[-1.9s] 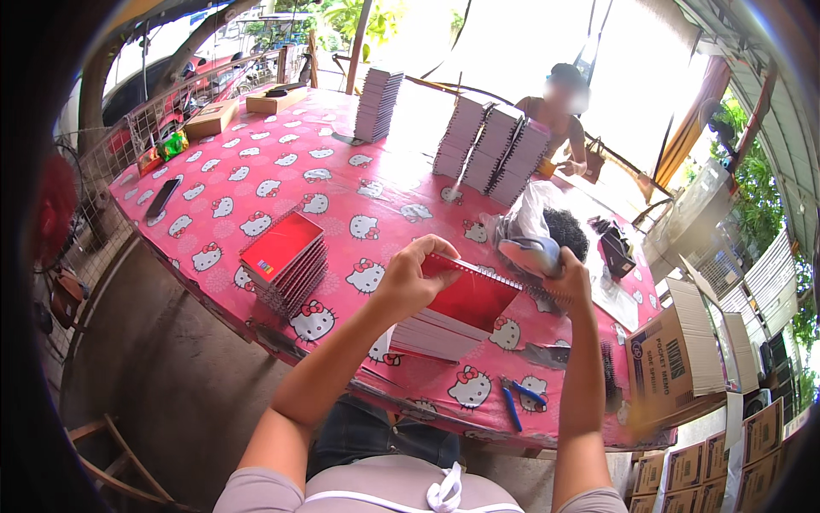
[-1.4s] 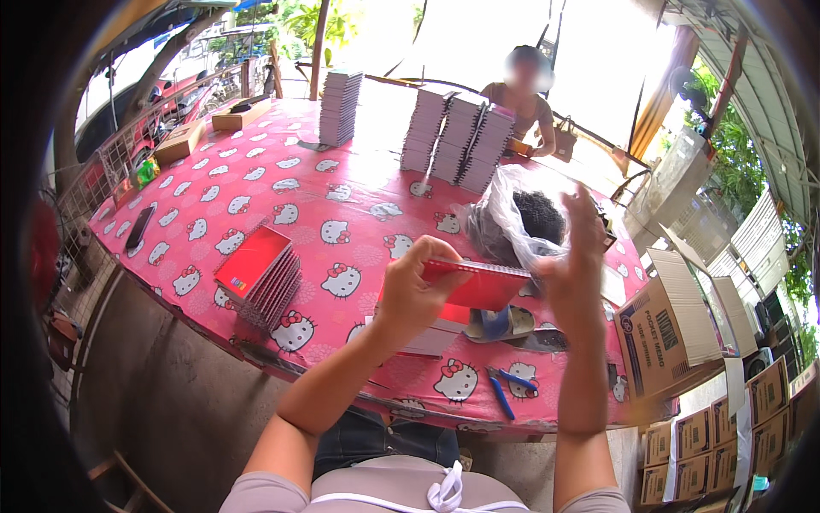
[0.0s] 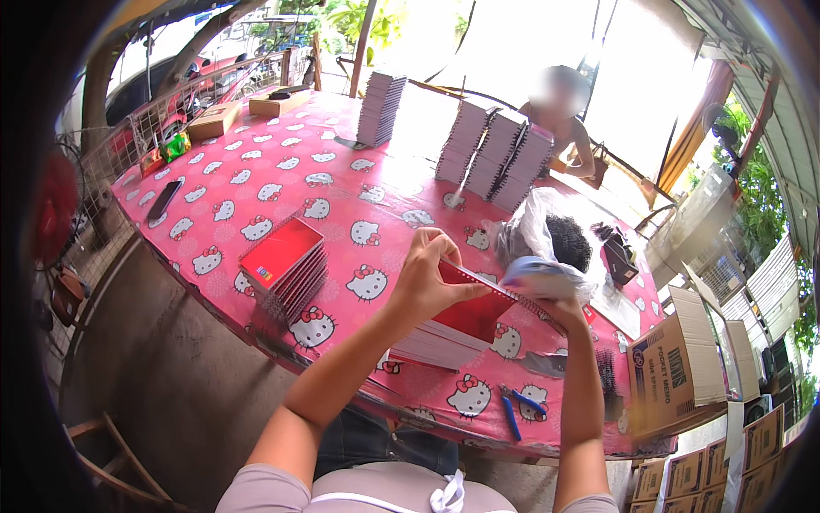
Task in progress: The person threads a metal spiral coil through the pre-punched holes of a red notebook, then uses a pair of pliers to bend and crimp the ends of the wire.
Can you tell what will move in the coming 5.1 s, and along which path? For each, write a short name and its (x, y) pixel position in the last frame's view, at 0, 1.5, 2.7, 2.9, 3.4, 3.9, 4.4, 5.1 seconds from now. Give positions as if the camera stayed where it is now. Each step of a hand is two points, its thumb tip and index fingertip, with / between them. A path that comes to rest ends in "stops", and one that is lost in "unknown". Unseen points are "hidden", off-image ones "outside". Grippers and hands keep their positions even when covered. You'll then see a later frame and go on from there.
red notebook: (477, 303) (448, 307) (455, 301) (333, 221) (289, 258) stops
red notebook: hidden hidden (452, 306) (452, 306) (452, 306) (452, 306) (465, 308) (493, 307)
blue slipper: (543, 278) (575, 307) (572, 355) stops
blue-handled pliers: (516, 408) (516, 408) (473, 381) (516, 395) (522, 403) stops
metal spiral coil: (502, 290) (487, 286) (478, 321) (346, 211) hidden hidden hidden hidden
metal spiral coil: hidden hidden hidden hidden hidden (616, 362) (533, 318) (517, 328)
left hand: (480, 288)/(451, 264) (450, 273)/(446, 260) (450, 332)/(448, 323) (311, 221)/(305, 210) (343, 244)/(344, 216) (344, 250)/(349, 216) (476, 289)/(474, 284) (485, 284)/(487, 274)
right hand: (536, 294)/(536, 270) (564, 335)/(579, 323) (490, 390)/(481, 375) (514, 399)/(525, 385) (603, 376)/(619, 371) (621, 357)/(629, 350) (531, 322)/(532, 310) (514, 346)/(516, 322)

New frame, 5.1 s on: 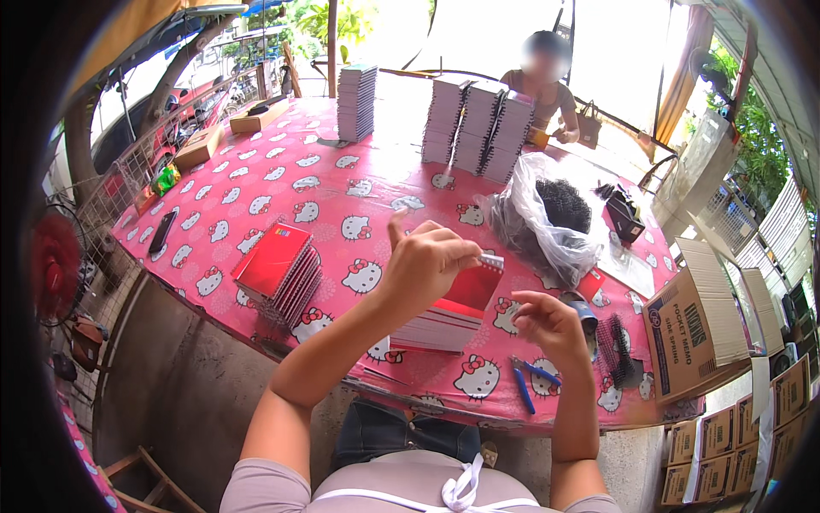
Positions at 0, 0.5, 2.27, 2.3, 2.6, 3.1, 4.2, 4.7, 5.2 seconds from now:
red notebook: (466, 285) (463, 291) (462, 291) (464, 291) (463, 287) (463, 289) (450, 286) (439, 284) (432, 290)
blue slipper: (580, 314) (580, 314) (580, 314) (580, 314) (580, 314) (546, 258) (559, 272) (559, 317) (559, 317)
blue-handled pliers: (529, 378) (529, 378) (529, 378) (529, 378) (529, 378) (529, 378) (529, 378) (522, 375) (454, 363)
metal spiral coil: (515, 303) (520, 281) (486, 278) (484, 277) (525, 291) (510, 292) (459, 262) (464, 294) (459, 293)
left hand: (472, 261)/(473, 250) (467, 277)/(469, 266) (464, 287)/(465, 273) (463, 288)/(464, 274) (468, 283)/(469, 269) (476, 289)/(469, 257) (419, 270)/(417, 249) (449, 318)/(450, 307) (440, 326)/(441, 316)
right hand: (514, 321)/(514, 296) (516, 296)/(514, 272) (483, 275)/(495, 280) (482, 276)/(494, 281) (573, 310)/(592, 314) (548, 268)/(545, 256) (561, 288)/(572, 274) (516, 383)/(533, 363) (460, 374)/(461, 354)

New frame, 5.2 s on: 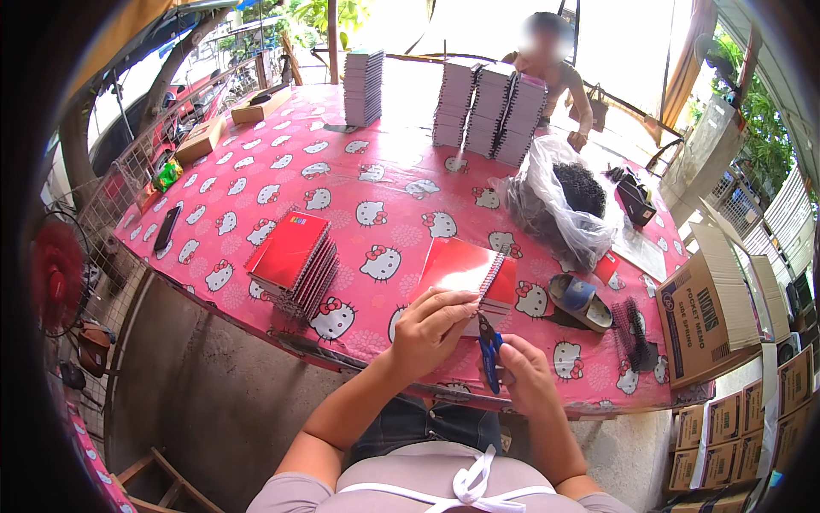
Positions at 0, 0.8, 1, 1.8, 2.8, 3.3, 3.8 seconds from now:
red notebook: (460, 274) (280, 239) stops
red notebook: (505, 282) (505, 282) (505, 282) (505, 282) (476, 254) (490, 267) (479, 274)
blue-handled pliers: (489, 349) (538, 364) (547, 365) stops
metal spiral coil: hidden hidden hidden hidden (624, 314) (575, 290) (522, 272)
left hand: (470, 311)/(473, 301) (242, 242)/(237, 257) (241, 257)/(243, 255) (234, 253)/(243, 248) (472, 232)/(466, 222) (491, 250)/(495, 238) (474, 264)/(477, 252)
right hand: (489, 359)/(488, 339) (530, 361)/(545, 342) (384, 354)/(396, 304) (315, 202)/(321, 206) (618, 323)/(625, 319) (571, 295)/(571, 287) (513, 279)/(521, 268)

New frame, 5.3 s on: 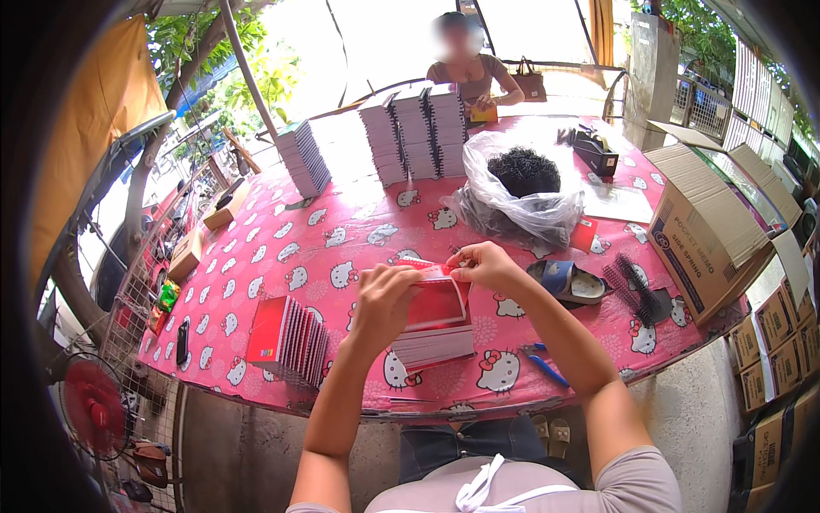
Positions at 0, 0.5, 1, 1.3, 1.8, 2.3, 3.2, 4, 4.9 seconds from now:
blue slipper: (568, 281) (568, 281) (568, 281) (568, 281) (568, 281) (568, 281) (568, 281) (528, 200) (464, 241)
metal spiral coil: (459, 265) (503, 249) (488, 291) (480, 257) (473, 257) (463, 262) (479, 275) (496, 273) (465, 279)
left hand: (416, 285)/(417, 271) (430, 274)/(433, 261) (439, 275)/(436, 260) (439, 270)/(438, 260) (438, 269)/(438, 259) (437, 275)/(434, 266) (443, 284)/(438, 275) (452, 285)/(437, 266) (403, 285)/(395, 268)
right hand: (452, 274)/(450, 263) (499, 256)/(492, 258) (475, 294)/(474, 262) (487, 262)/(488, 251) (480, 265)/(472, 249) (467, 268)/(466, 251) (561, 261)/(573, 253) (504, 240)/(500, 218) (492, 243)/(480, 221)

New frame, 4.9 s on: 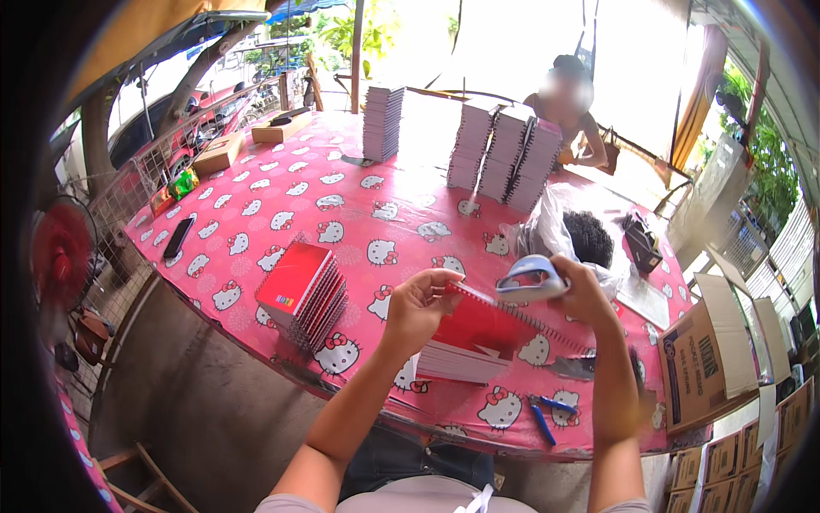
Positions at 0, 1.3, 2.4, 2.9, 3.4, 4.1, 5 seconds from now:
red notebook: (479, 326) (477, 298) (291, 253) (301, 279) (295, 275) stops
red notebook: hidden (475, 316) (475, 316) (475, 316) (475, 316) (483, 319) (494, 325)
blue slipper: (533, 281) (587, 369) stops
metal spiral coil: (523, 317) (508, 303) (309, 231) hidden hidden hidden hidden
metal spiral coil: hidden hidden hidden hidden hidden (631, 369) (523, 358)
left hand: (461, 296)/(460, 276) (486, 336)/(484, 329) (258, 204)/(256, 180) (332, 252)/(342, 244) (345, 247)/(356, 229) (495, 306)/(495, 289) (492, 322)/(507, 297)
right hand: (553, 293)/(551, 268) (552, 394)/(574, 376) (536, 405)/(553, 390) (538, 403)/(552, 389) (571, 392)/(592, 378) (630, 388)/(635, 381) (508, 363)/(522, 310)

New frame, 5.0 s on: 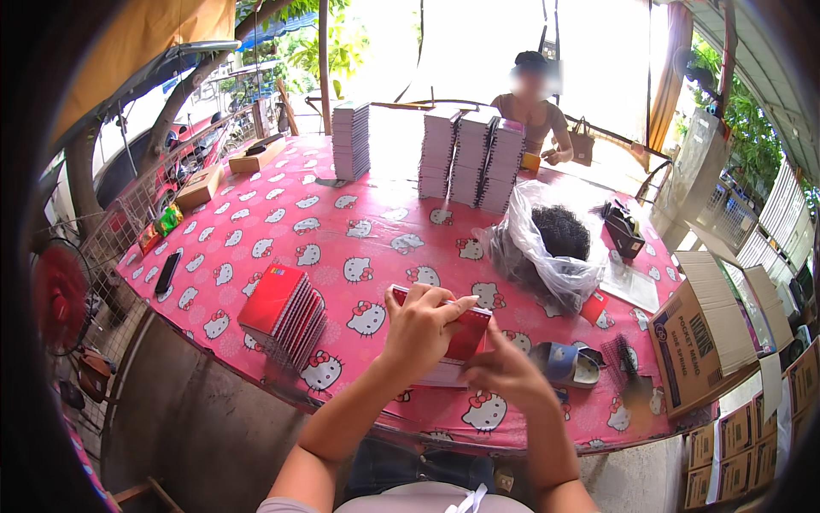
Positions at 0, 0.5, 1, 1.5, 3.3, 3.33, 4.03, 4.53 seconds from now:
red notebook: (459, 330) (461, 336) (461, 338) (456, 337) (469, 335) (469, 335) (457, 329) (437, 336)
blue slipper: (568, 364) (568, 364) (568, 364) (568, 364) (531, 288) (506, 287) (525, 317) (511, 331)
blue-handled pliers: (510, 411) (510, 411) (510, 411) (510, 411) (510, 411) (510, 411) (510, 411) (539, 420)
metal spiral coil: (495, 359) (497, 319) (497, 325) (484, 320) (505, 320) (510, 316) (469, 298) (465, 343)
left hand: (460, 327)/(471, 300) (476, 325)/(470, 311) (472, 327)/(470, 312) (466, 324)/(468, 311) (476, 321)/(470, 295) (474, 320)/(468, 293) (437, 305)/(435, 292) (442, 372)/(457, 361)
right hand: (478, 365)/(489, 312) (501, 327)/(496, 313) (494, 329)/(497, 314) (481, 320)/(490, 312) (538, 297)/(532, 276) (537, 296)/(531, 275) (541, 322)/(544, 304) (548, 423)/(567, 401)

